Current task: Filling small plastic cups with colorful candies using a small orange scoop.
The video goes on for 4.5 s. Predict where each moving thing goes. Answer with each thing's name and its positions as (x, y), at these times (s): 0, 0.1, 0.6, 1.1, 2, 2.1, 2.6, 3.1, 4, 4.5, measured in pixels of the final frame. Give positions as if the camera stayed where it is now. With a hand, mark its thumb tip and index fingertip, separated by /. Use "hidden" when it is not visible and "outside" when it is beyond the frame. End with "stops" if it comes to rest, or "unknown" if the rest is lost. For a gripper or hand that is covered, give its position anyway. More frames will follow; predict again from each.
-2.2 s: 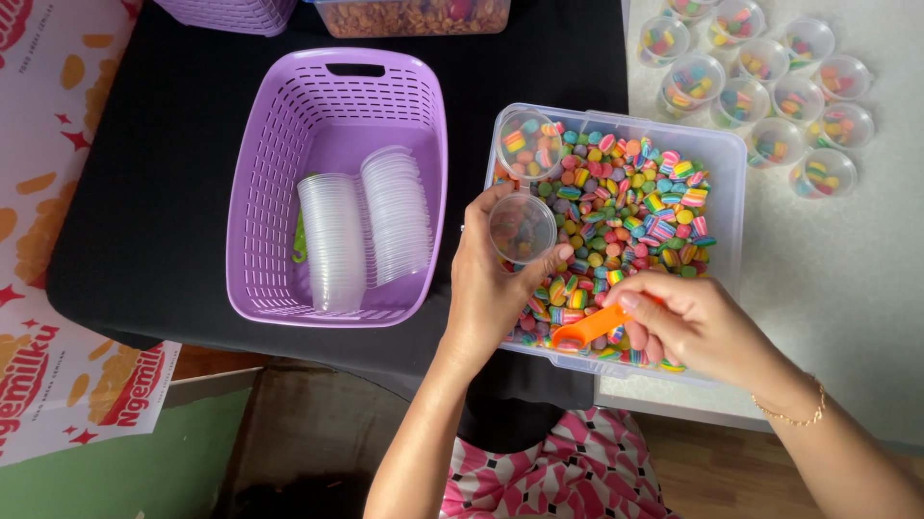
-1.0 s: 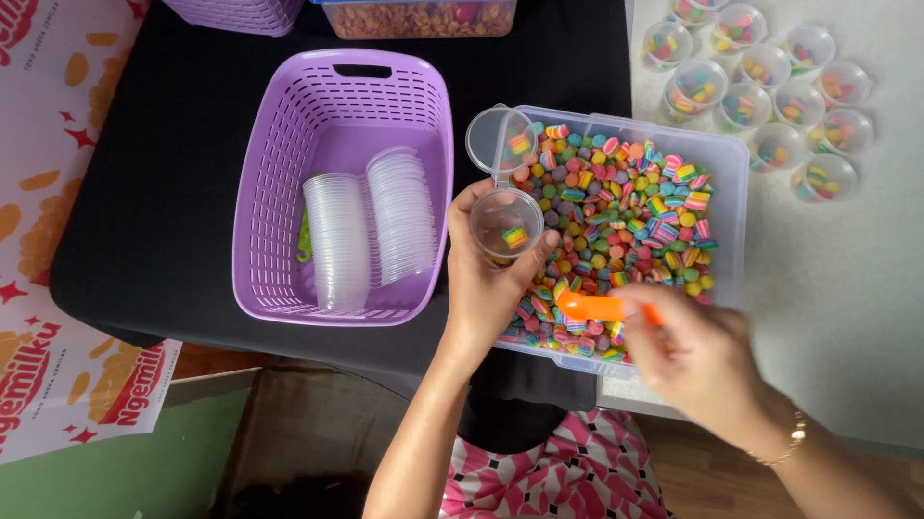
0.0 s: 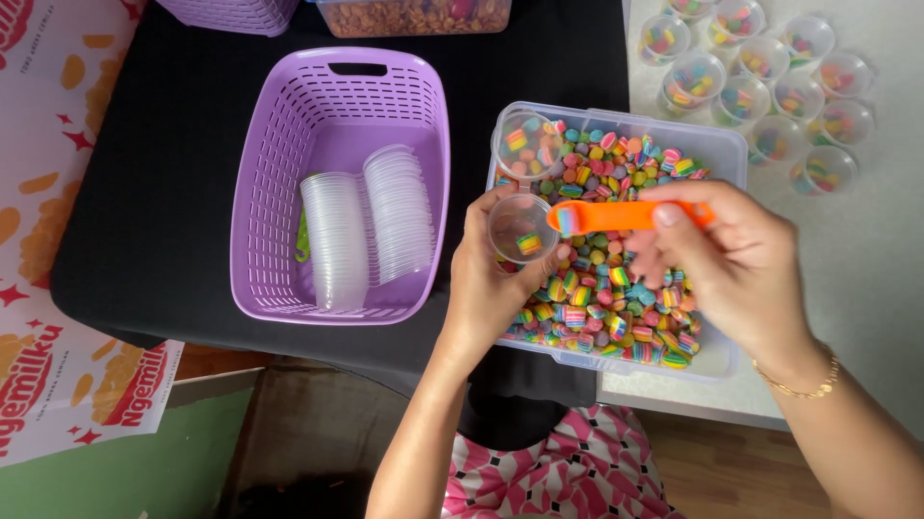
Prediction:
small clear plastic cup with hinged lid: (523, 229) (527, 231) (499, 229) (497, 234) (509, 241) (523, 247) (548, 260) (531, 255) (537, 257) (540, 258)
small orange scoop: (628, 216) (599, 218) (652, 235) (574, 295) (637, 260) (647, 246) (600, 278) (715, 218) (665, 246) (651, 250)
left hand: (565, 253)/(515, 192) (568, 255)/(519, 192) (544, 246)/(494, 197) (547, 245)/(484, 194) (548, 258)/(501, 206) (564, 270)/(518, 214) (580, 288)/(540, 222) (574, 271)/(520, 219) (575, 275)/(514, 218) (579, 280)/(523, 220)
right hand: (659, 219)/(645, 201) (626, 228)/(607, 208) (681, 234)/(671, 221) (601, 286)/(558, 282) (663, 247)/(639, 250) (682, 231)/(657, 229) (634, 286)/(597, 286) (744, 213)/(727, 209) (699, 251)/(675, 237) (683, 267)/(655, 255)

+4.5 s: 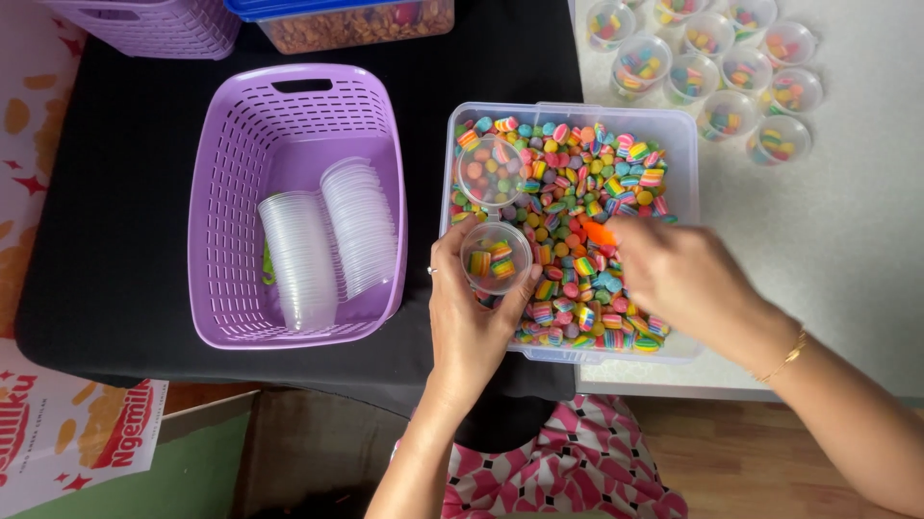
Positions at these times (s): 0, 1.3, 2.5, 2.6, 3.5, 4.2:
small clear plastic cup with hinged lid: (495, 258) (512, 261) (469, 246) (469, 246) (500, 251) (503, 254)
small orange scoop: (611, 236) (551, 281) (572, 186) (554, 189) (593, 199) (554, 239)
left hand: (535, 276)/(475, 222) (546, 291)/(494, 222) (513, 259)/(427, 214) (513, 259)/(425, 213) (537, 274)/(473, 216) (541, 276)/(482, 221)
right hand: (644, 250)/(615, 242) (598, 281)/(568, 272) (598, 178)/(563, 168) (584, 180)/(548, 177) (623, 194)/(598, 184) (615, 243)/(575, 238)

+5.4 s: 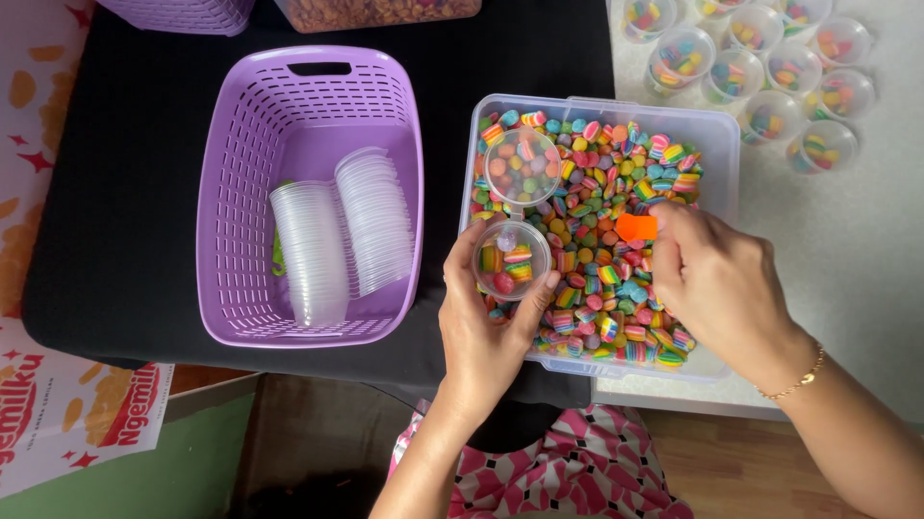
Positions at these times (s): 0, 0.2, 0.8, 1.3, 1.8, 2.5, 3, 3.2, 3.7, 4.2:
small clear plastic cup with hinged lid: (511, 259) (511, 259) (513, 259) (478, 257) (489, 256) (504, 257) (515, 262) (514, 266) (518, 267) (575, 245)
small orange scoop: (650, 228) (657, 221) (684, 223) (672, 174) (577, 165) (640, 166) (541, 279) (576, 258) (724, 264) (810, 267)
left hand: (550, 282)/(479, 224) (552, 283)/(479, 225) (554, 283)/(483, 226) (524, 274)/(439, 226) (538, 268)/(448, 223) (546, 278)/(475, 223) (556, 289)/(493, 226) (556, 290)/(491, 224) (561, 297)/(498, 219) (610, 279)/(549, 184)
right hand: (682, 234)/(660, 216) (701, 232)/(664, 206) (709, 217)/(692, 213) (697, 172)/(682, 164) (595, 158)/(572, 162) (669, 153)/(646, 150) (601, 284)/(565, 278) (642, 273)/(620, 270) (752, 276)/(747, 247) (708, 165)/(608, 183)

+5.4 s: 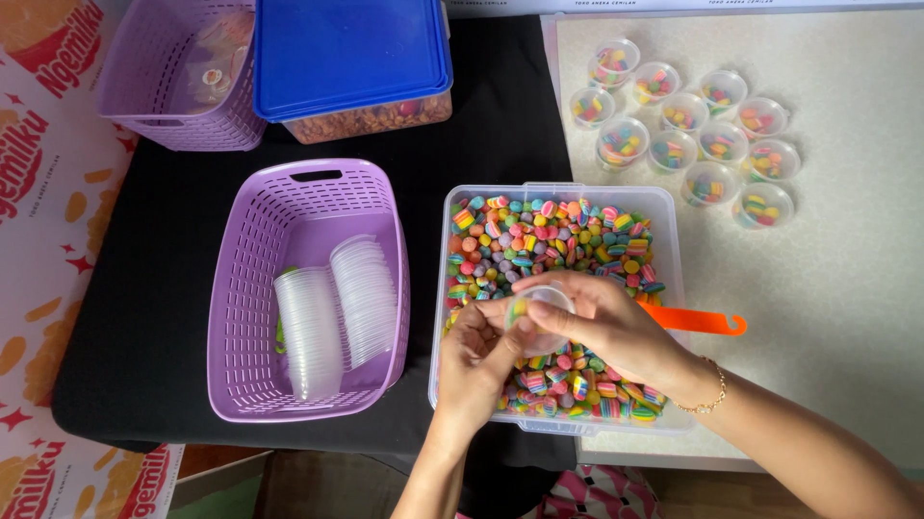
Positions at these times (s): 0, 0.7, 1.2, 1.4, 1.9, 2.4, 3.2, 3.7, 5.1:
small clear plastic cup with hinged lid: (539, 319) (537, 311) (526, 300) (526, 298) (530, 302) (533, 290) (527, 297) (521, 302) (523, 321)
small orange scoop: (687, 320) (687, 320) (687, 320) (687, 320) (687, 320) (687, 320) (687, 320) (687, 320) (563, 347)
left hand: (526, 324)/(523, 306) (515, 314)/(520, 295) (502, 302)/(504, 298) (506, 303)/(506, 294) (525, 310)/(518, 296) (509, 313)/(523, 317) (554, 352)/(506, 267) (558, 356)/(503, 272) (547, 350)/(515, 292)
right hand: (533, 311)/(511, 294) (546, 289)/(507, 287) (538, 285)/(513, 276) (541, 283)/(518, 273) (524, 303)/(507, 285) (550, 282)/(523, 285) (534, 294)/(507, 289) (548, 301)/(514, 312) (611, 362)/(568, 346)

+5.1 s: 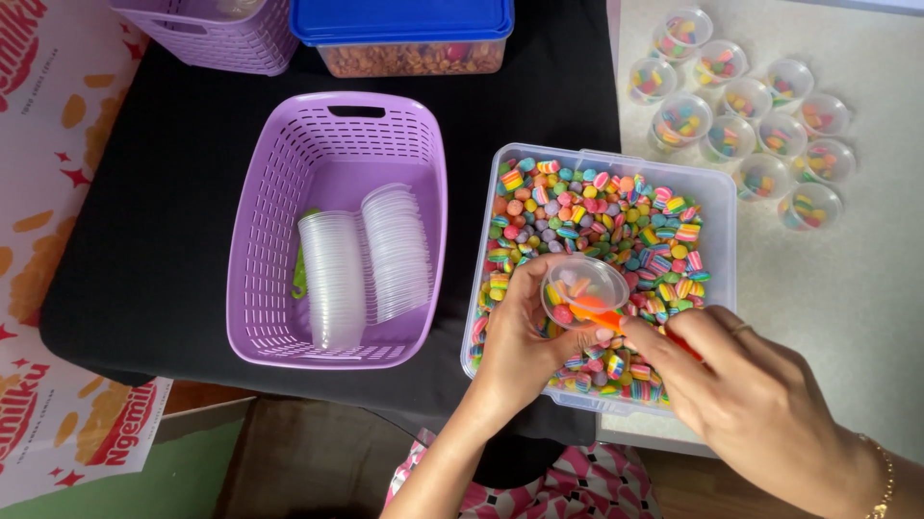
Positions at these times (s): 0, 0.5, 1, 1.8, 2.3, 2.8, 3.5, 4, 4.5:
small clear plastic cup with hinged lid: (580, 294) (577, 291) (580, 292) (564, 285) (577, 297) (591, 290) (594, 293) (823, 183) (905, 176)
small orange scoop: (635, 326) (660, 316) (654, 324) (727, 324) (745, 323) stops
left hand: (604, 327)/(574, 263) (602, 328)/(571, 259) (607, 337)/(576, 266) (552, 288)/(549, 243) (574, 305)/(536, 229) (585, 306)/(586, 273) (589, 304)/(585, 284) (587, 305)/(580, 276) (580, 309)/(578, 285)
right hand: (672, 347)/(630, 325) (716, 322)/(664, 320) (717, 331)/(643, 318) (744, 341)/(777, 308) (586, 302)/(563, 301) (604, 289)/(586, 281) (612, 286)/(576, 285) (847, 181)/(816, 188) (912, 175)/(915, 176)

